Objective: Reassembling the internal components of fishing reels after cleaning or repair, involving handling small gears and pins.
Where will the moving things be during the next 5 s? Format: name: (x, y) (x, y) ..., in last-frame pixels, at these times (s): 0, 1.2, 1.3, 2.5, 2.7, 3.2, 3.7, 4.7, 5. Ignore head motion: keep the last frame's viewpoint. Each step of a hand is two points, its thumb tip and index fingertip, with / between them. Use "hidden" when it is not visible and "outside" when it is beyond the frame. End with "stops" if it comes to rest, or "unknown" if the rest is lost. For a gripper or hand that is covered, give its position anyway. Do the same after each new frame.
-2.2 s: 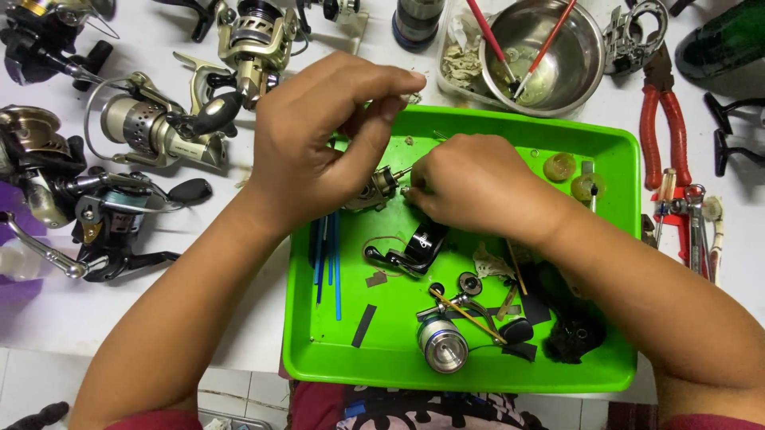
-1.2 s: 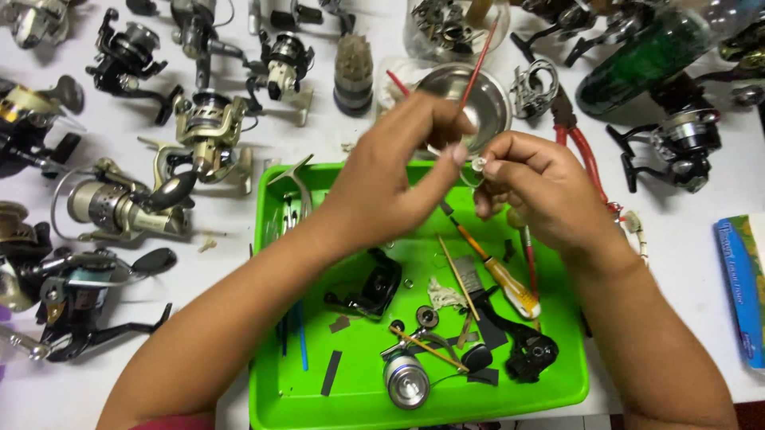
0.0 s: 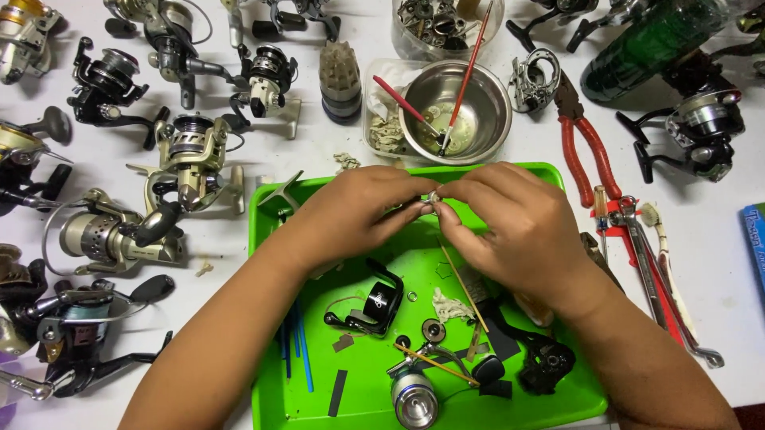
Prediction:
curved bail wire with silver end: (430, 198) (421, 178) (413, 167) (415, 169) (415, 170) (419, 174) (424, 178) stops
pink-handled paintbrush: (509, 259) (509, 259) (509, 259) (509, 259) (549, 244) (585, 221) (615, 175) (588, 168) (607, 163)
left hand: (428, 207)/(445, 191) (417, 189)/(429, 174) (412, 181)/(422, 164) (415, 183)/(423, 165) (415, 183)/(426, 165) (419, 187)/(429, 170) (425, 193)/(440, 169) (422, 198)/(437, 177) (423, 197)/(438, 178)
right hand: (441, 198)/(441, 195) (454, 219)/(461, 212) (448, 224)/(455, 217) (551, 271)/(545, 265) (554, 270)/(544, 272) (563, 233)/(564, 228) (590, 216)/(593, 220) (557, 209)/(556, 212) (578, 208)/(579, 210)

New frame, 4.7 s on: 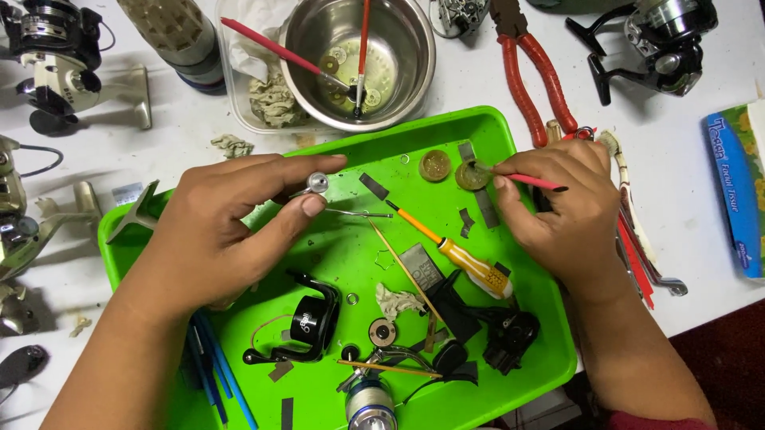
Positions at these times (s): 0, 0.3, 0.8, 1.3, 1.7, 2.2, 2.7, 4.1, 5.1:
curved bail wire with silver end: (317, 184) (317, 180) (337, 194) (347, 200) (350, 201) (350, 197) (339, 187) stops
pink-handled paintbrush: (520, 178) (552, 173) (542, 218) (475, 207) (472, 201) (468, 208) (443, 260) (423, 263) (428, 249)
left hand: (319, 203)/(336, 167) (320, 201)/(337, 168) (327, 205)/(341, 172) (339, 201)/(343, 174) (340, 202)/(345, 175) (336, 204)/(347, 172) (331, 210)/(341, 183) (332, 209)/(340, 197) (326, 206)/(337, 196)
right hand: (502, 170)/(501, 174) (527, 166)/(527, 169) (478, 212)/(484, 202) (423, 207)/(429, 201) (425, 199)/(432, 197) (419, 207)/(425, 203) (397, 247)/(401, 239) (389, 244)/(382, 241) (390, 239)/(386, 228)

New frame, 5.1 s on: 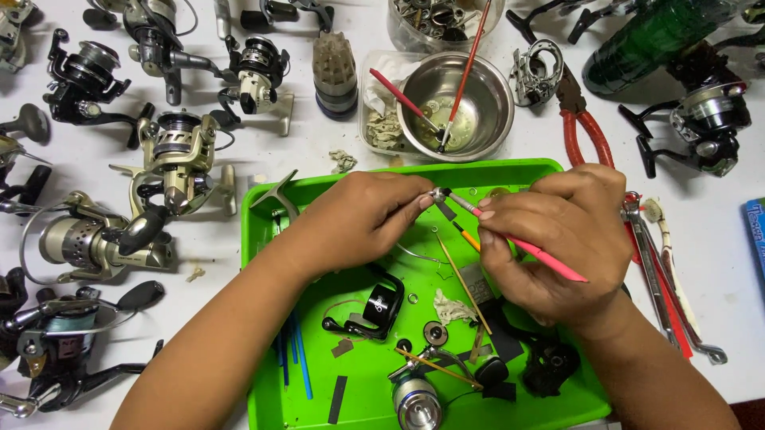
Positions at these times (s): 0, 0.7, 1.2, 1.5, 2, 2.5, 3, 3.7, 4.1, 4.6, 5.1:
curved bail wire with silver end: (436, 193) (435, 193) (438, 196) (442, 198) (443, 207) stops
pink-handled paintbrush: (515, 238) (521, 238) (530, 236) (557, 226) (560, 222) (561, 231) (548, 236) (547, 237) (561, 235) (545, 241) (547, 236)
right hand: (488, 225)/(486, 217) (494, 225)/(486, 223) (502, 219)/(493, 221) (522, 218)/(518, 218) (524, 218)/(524, 219) (526, 225)/(523, 226) (516, 228)/(509, 228) (514, 229)/(510, 231) (527, 230)/(525, 232) (510, 235)/(502, 235) (517, 232)/(510, 230)

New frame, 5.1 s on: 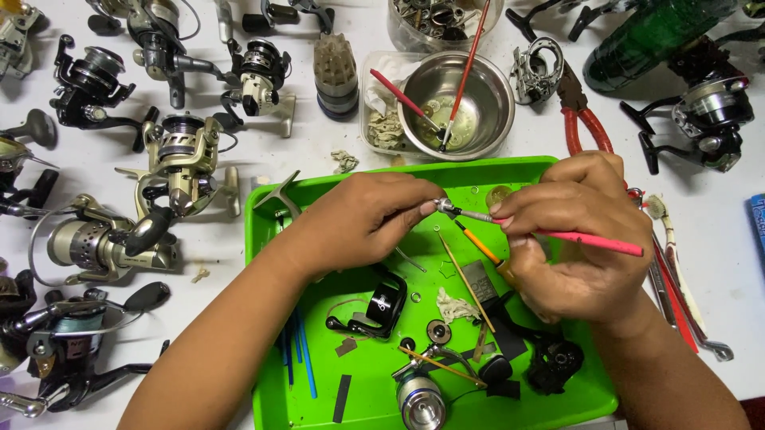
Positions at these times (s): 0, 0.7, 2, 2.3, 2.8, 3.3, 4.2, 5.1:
curved bail wire with silver end: (441, 204) (449, 204) (453, 207) (453, 205) (428, 170) (428, 174) (433, 181) (421, 163)
pink-handled paintbrush: (546, 232) (597, 189) (583, 208) (587, 211) (604, 201) (571, 214) (551, 215) (599, 250)
left hand: (431, 211)/(443, 203) (433, 209)/(454, 192) (437, 206)/(459, 187) (435, 206)/(462, 185) (420, 185)/(439, 181) (418, 180)/(441, 199) (427, 190)/(447, 203) (413, 173)/(437, 179)
right hand: (517, 228)/(509, 227) (556, 193)/(563, 187) (536, 202)/(541, 201) (537, 205)/(544, 203) (553, 197)/(562, 193) (526, 201)/(537, 194) (509, 200)/(519, 193) (583, 247)/(589, 242)

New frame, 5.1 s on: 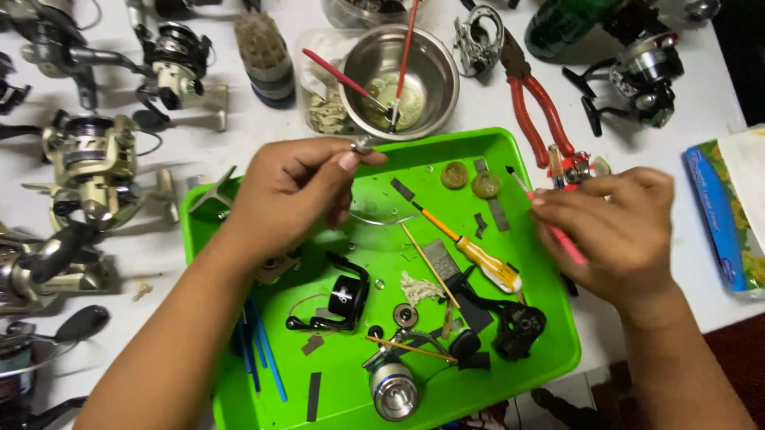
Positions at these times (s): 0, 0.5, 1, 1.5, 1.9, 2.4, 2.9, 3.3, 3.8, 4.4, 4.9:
curved bail wire with silver end: (361, 146) (346, 136) (340, 132) (342, 133) (341, 132) (384, 182) (390, 185) (395, 185) (394, 184) (393, 185) (396, 192)
pink-handled paintbrush: (546, 216) (505, 235) (493, 244) (477, 256) stops
small brass line roller: hidden hidden hidden hidden hidden (468, 151) (461, 154) (415, 182) (406, 182) (402, 184) (404, 192)
left hand: (353, 156)/(381, 161) (338, 147)/(369, 150) (331, 142)/(363, 148) (331, 139)/(363, 150) (330, 141)/(364, 149) (370, 194)/(389, 191) (376, 198)/(392, 195) (380, 201)/(393, 192) stops
right hand: (534, 214)/(540, 209) (510, 223)/(499, 229) (422, 216)/(430, 209) (405, 206)/(411, 208) (405, 212)/(409, 196) (478, 160)/(463, 152) (470, 156)/(454, 152) (419, 191)/(418, 177) (406, 187)/(412, 174) (407, 189)/(415, 175) (403, 189)/(411, 186)

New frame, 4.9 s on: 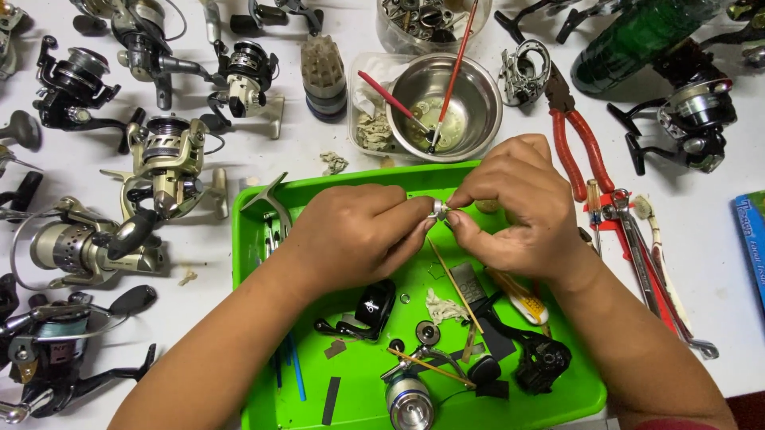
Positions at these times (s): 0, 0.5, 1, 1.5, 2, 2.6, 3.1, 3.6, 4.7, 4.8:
curved bail wire with silver end: (436, 210) (438, 213) (437, 213) (438, 215) (374, 135) (349, 117) (337, 110) (338, 111) (336, 107) (335, 105)
small brass line roller: (445, 211) (444, 213) (443, 213) (444, 215) (377, 131) (352, 113) (339, 106) stops
crumpled dirty tissue scrap: (445, 307) (445, 307) (445, 307) (445, 307) (445, 307) (445, 307) (445, 307) (429, 310) (419, 294) (416, 294)
left hand: (422, 219)/(428, 211) (424, 220)/(426, 213) (427, 224)/(418, 221) (427, 225)/(423, 217) (372, 145)/(390, 149) (342, 127)/(372, 131) (327, 121)/(363, 124) stops
right hand: (445, 208)/(452, 206) (439, 212)/(451, 210) (442, 215)/(455, 203) (444, 214)/(458, 207) (499, 209)/(502, 200) (466, 266)/(468, 259) (438, 316)/(443, 302) (442, 300)/(452, 310) (431, 308)/(423, 300) (433, 306)/(419, 298)

